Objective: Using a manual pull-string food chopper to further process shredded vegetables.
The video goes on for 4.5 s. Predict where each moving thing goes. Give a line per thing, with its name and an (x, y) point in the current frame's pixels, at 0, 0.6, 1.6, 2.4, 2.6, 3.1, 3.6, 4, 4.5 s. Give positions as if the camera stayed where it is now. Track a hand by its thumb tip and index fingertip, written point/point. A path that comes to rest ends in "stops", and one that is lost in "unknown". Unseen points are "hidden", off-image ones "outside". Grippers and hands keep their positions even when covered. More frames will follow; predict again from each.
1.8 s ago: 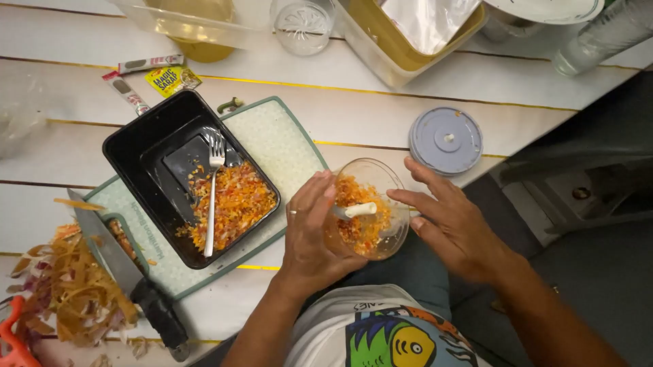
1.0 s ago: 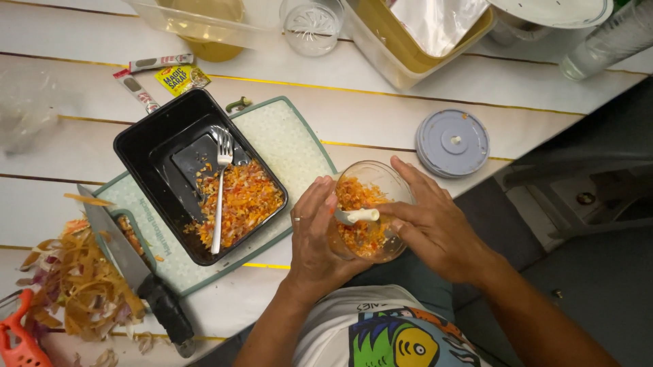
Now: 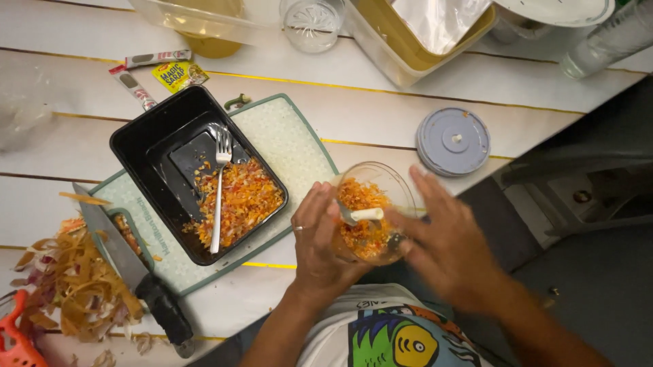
left hand: (391, 249)/(335, 208) (393, 247)/(343, 212) (392, 245)/(342, 209) (394, 249)/(346, 220) (393, 248)/(344, 219) (389, 246)/(340, 219) (390, 245)/(341, 219) (391, 246)/(340, 216) (390, 245)/(336, 217)
right hand: (404, 246)/(383, 208) (385, 242)/(379, 207) (398, 211)/(372, 189) (413, 241)/(390, 226) (397, 224)/(394, 209) (380, 232)/(384, 201) (369, 226)/(369, 207) (366, 217)/(361, 209) (396, 221)/(388, 196)

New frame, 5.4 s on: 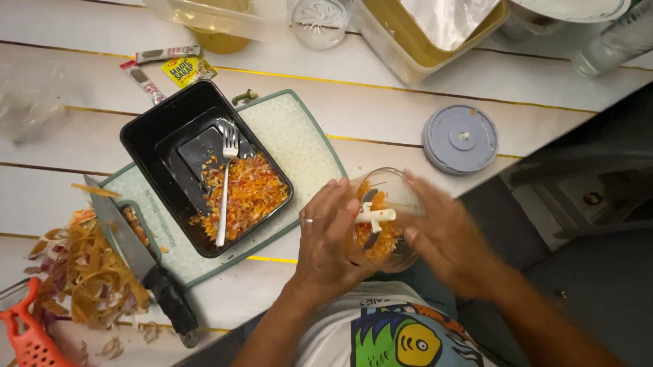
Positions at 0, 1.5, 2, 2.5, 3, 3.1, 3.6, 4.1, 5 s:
clear chopper bowl with shredded vegetables: (384, 220) (380, 222) (372, 218) (379, 229) stops
white chopper blade spindle: (373, 216) (371, 217) (362, 217) (368, 225) (369, 227) (368, 227) (368, 224) (367, 229) (368, 234)
left hand: (395, 253)/(356, 206) (389, 239)/(352, 228) (378, 268)/(342, 189) (387, 258)/(347, 215) (387, 262)/(346, 224) (388, 260)/(345, 222) (389, 250)/(345, 224) (376, 275)/(350, 193) (390, 272)/(345, 204)
right hand: (409, 233)/(383, 211) (425, 232)/(399, 208) (400, 220)/(379, 206) (418, 215)/(385, 200) (400, 258)/(385, 233) (410, 248)/(386, 231) (415, 230)/(387, 210) (404, 237)/(380, 211) (414, 255)/(390, 231)

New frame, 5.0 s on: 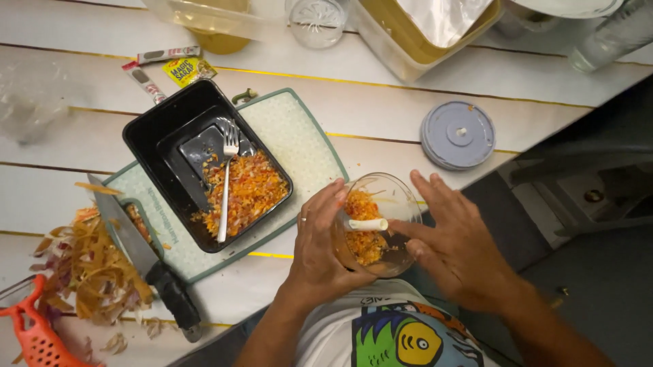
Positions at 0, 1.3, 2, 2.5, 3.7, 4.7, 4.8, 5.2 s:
left hand: (390, 263)/(345, 195) (384, 260)/(335, 197) (385, 265)/(326, 204) (385, 266)/(329, 205) (383, 259)/(331, 213) (384, 254)/(333, 213) (384, 258)/(335, 218) (358, 275)/(328, 192)
right hand: (413, 245)/(390, 223) (372, 229)/(374, 215) (373, 230)/(366, 219) (402, 257)/(399, 238) (400, 252)/(393, 206) (403, 255)/(389, 221) (398, 267)/(383, 239) (402, 217)/(384, 198)

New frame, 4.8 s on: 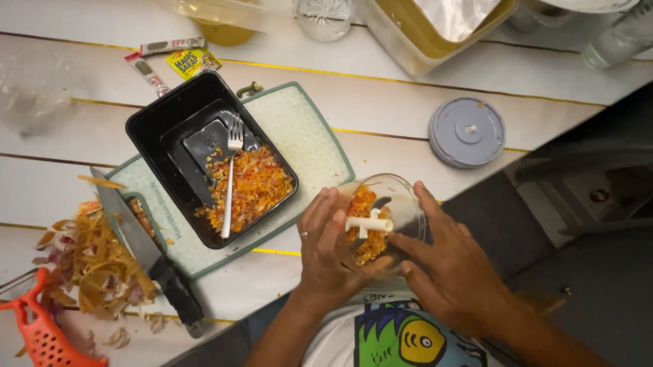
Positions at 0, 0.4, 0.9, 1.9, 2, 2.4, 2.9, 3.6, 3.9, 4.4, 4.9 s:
clear chopper bowl with shredded vegetables: (380, 225) (373, 223) (374, 227) (374, 234) (375, 229) (382, 231) (379, 225) (377, 223) (376, 225) (385, 197) (410, 176)
white chopper blade spindle: (368, 224) (363, 224) (366, 224) (374, 229) (370, 225) (377, 228) (372, 223) (371, 222) (372, 224) (375, 196) (401, 179)
left hand: (392, 256)/(342, 214) (364, 273)/(335, 187) (382, 266)/(342, 212) (366, 277)/(342, 192) (365, 269)/(351, 190) (383, 260)/(353, 207) (380, 251)/(342, 210) (383, 246)/(342, 221) (378, 252)/(342, 226) (395, 229)/(334, 192) (419, 221)/(357, 159)
right hand: (405, 266)/(389, 236) (411, 214)/(392, 195) (421, 234)/(391, 217) (408, 221)/(390, 206) (406, 221)/(388, 203) (402, 277)/(382, 247) (407, 271)/(391, 229) (388, 290)/(385, 238) (373, 298)/(368, 257) (386, 222)/(395, 215) (511, 143)/(519, 125)

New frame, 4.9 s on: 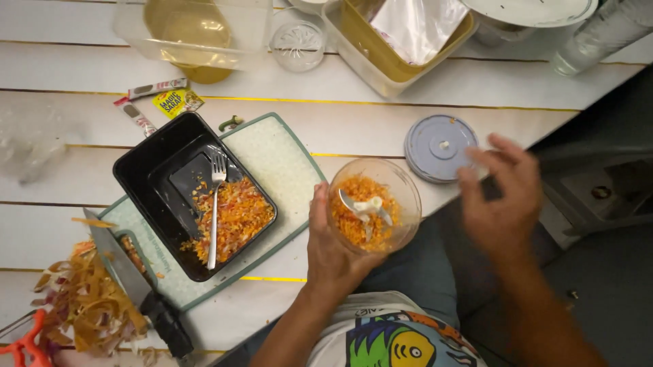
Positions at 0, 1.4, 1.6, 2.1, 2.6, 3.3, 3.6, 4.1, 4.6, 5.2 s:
clear chopper bowl with shredded vegetables: (372, 206) (381, 245) stops
round lavender chopper lid: (441, 148) (455, 108) (415, 107) (340, 128) (336, 130) (348, 133) (357, 134) (355, 142) (357, 151) (356, 150)
white chopper blade spindle: (366, 208) (380, 236) stops
left hand: (390, 246)/(320, 193) (340, 244)/(273, 191) (306, 190)/(285, 147) (274, 128)/(301, 91) (280, 130)/(298, 92) (296, 133)/(314, 97) (314, 137)/(326, 100) (316, 148)/(324, 108) (317, 164)/(324, 116) (311, 166)/(319, 120)
right hand: (466, 167)/(471, 151) (489, 113)/(512, 80) (449, 115)/(476, 72) (373, 125)/(394, 85) (371, 128)/(365, 93) (346, 201)/(312, 157) (373, 218)/(357, 196) (374, 173)/(355, 121) (406, 192)/(392, 153) (414, 200)/(392, 176)

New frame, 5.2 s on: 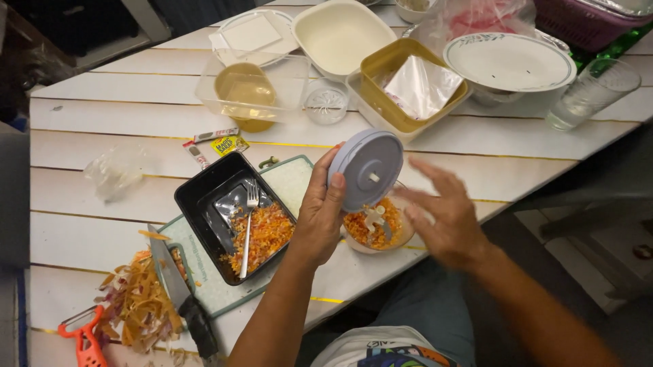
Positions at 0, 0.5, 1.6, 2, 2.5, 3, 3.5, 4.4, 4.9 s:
round lavender chopper lid: (366, 170) (372, 175) (375, 176) (373, 175) (376, 191) stops
left hand: (332, 175)/(340, 148) (341, 182)/(345, 150) (351, 188)/(350, 154) (342, 188)/(344, 155) (344, 208)/(349, 173) (346, 213)/(351, 176) (356, 218)/(357, 180) (350, 217)/(348, 178) (346, 216)/(343, 179)
right hand: (410, 208)/(394, 191) (405, 216)/(380, 203) (408, 205)/(392, 187) (398, 224)/(382, 203) (397, 231)/(382, 218) (391, 241)/(368, 235) (381, 244)/(364, 224) (386, 240)/(370, 232) (400, 232)/(383, 216)

